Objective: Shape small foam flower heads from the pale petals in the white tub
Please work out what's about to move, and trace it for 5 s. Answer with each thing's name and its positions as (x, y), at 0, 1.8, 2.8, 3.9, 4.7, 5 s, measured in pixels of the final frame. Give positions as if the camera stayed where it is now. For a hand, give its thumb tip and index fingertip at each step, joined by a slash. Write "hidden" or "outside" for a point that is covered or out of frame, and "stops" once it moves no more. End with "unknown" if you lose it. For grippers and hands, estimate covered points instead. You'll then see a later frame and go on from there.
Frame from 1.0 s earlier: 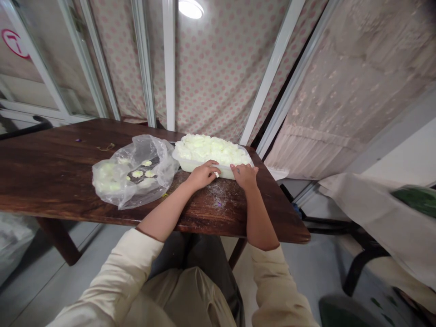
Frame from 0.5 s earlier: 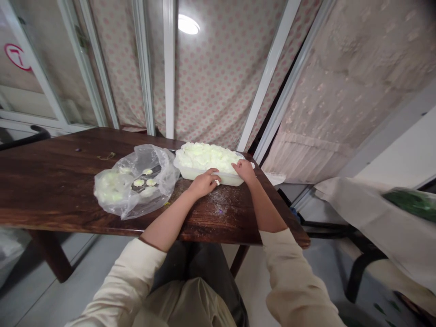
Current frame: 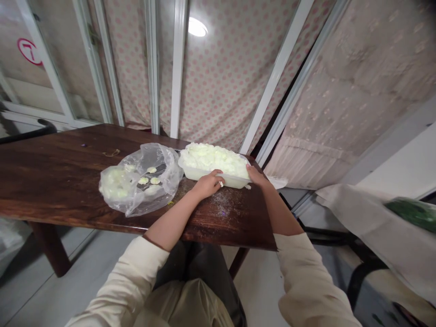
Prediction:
small stack of pale foam petals: (221, 184) (222, 180) (223, 181) (222, 176) (222, 173) (224, 177)
single pale foam petal: (248, 186) (248, 186) (262, 174) hidden hidden hidden
left hand: (220, 184)/(224, 184) (220, 182)/(226, 180) (221, 181)/(226, 177) (223, 176)/(224, 177) (226, 175)/(224, 179) (227, 175)/(224, 180)

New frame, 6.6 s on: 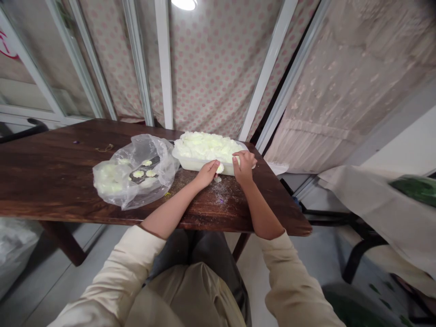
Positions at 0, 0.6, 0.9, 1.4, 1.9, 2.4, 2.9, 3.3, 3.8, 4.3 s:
right hand: (232, 158)/(232, 156) (223, 161)/(224, 166) (233, 157)/(232, 162) (243, 155)/(242, 153) (227, 158)/(228, 164) (234, 156)/(234, 161) (218, 164)/(218, 170) (230, 155)/(230, 160) (220, 163)/(221, 169) (225, 159)/(225, 166)

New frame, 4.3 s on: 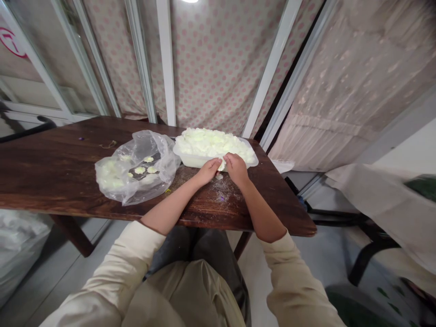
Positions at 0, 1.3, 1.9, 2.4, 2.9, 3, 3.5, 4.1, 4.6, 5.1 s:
small stack of pale foam petals: (221, 165) (221, 171) (220, 169) (219, 168) (217, 169) (218, 172) (219, 172) (213, 163) stops
left hand: (223, 160)/(221, 170) (225, 164)/(223, 162) (224, 162)/(221, 167) (222, 160)/(221, 162) (222, 162)/(216, 161) (223, 164)/(218, 163) (222, 165)/(218, 158) (211, 156)/(208, 152) stops
right hand: (226, 156)/(226, 163) (225, 160)/(225, 161) (234, 155)/(236, 146) (227, 157)/(228, 161) (226, 158)/(225, 154) (220, 161)/(219, 158) (236, 153)/(235, 156) (214, 174)/(216, 175) (219, 175)/(219, 178) (239, 152)/(241, 147)

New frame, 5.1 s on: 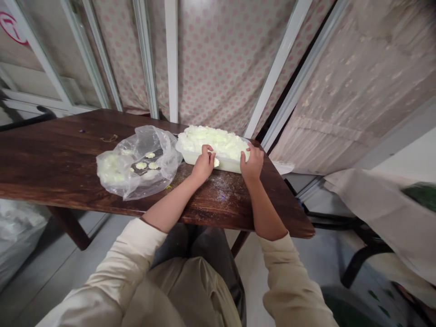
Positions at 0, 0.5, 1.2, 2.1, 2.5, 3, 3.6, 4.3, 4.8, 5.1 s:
small stack of pale foam petals: (217, 163) (224, 164) (223, 160) (225, 159) (222, 159) (223, 164) (224, 166) (221, 165) (223, 164) (225, 164)
left hand: (214, 155)/(213, 151) (223, 158)/(220, 155) (228, 161)/(220, 165) (230, 163)/(226, 164) (227, 161)/(225, 163) (226, 157)/(223, 165) (226, 157)/(225, 167) (225, 156)/(224, 165) (225, 155)/(224, 165) (228, 158)/(225, 167)
right hand: (243, 152)/(244, 146) (225, 158)/(226, 163) (227, 156)/(228, 161) (229, 157)/(228, 163) (225, 157)/(228, 163) (242, 151)/(244, 154) (234, 154)/(233, 160) (225, 159)/(226, 164) (226, 158)/(225, 163) (232, 155)/(231, 160)

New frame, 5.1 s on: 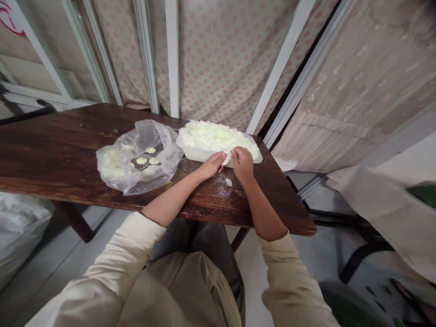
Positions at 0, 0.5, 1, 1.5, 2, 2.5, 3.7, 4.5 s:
right hand: (234, 150)/(232, 156) (230, 154)/(229, 158) (241, 149)/(242, 150) (227, 155)/(228, 161) (247, 148)/(245, 152) (248, 148)/(245, 146) (224, 156)/(225, 160) (225, 155)/(225, 160)

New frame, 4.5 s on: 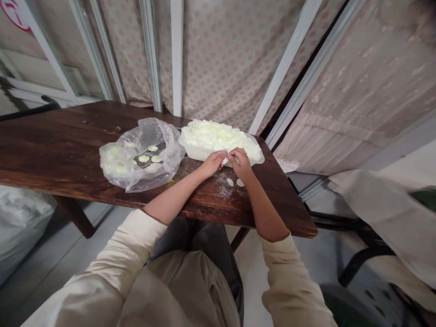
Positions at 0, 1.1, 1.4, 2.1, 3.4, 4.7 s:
left hand: (229, 151)/(226, 162) (232, 157)/(230, 159) (232, 157)/(226, 161) (233, 160)/(229, 162) (231, 156)/(231, 161) (233, 160)/(232, 166)
right hand: (227, 155)/(228, 160) (234, 152)/(234, 159) (242, 149)/(241, 154) (243, 148)/(243, 153) (240, 177)/(247, 178) (251, 137)/(251, 135)

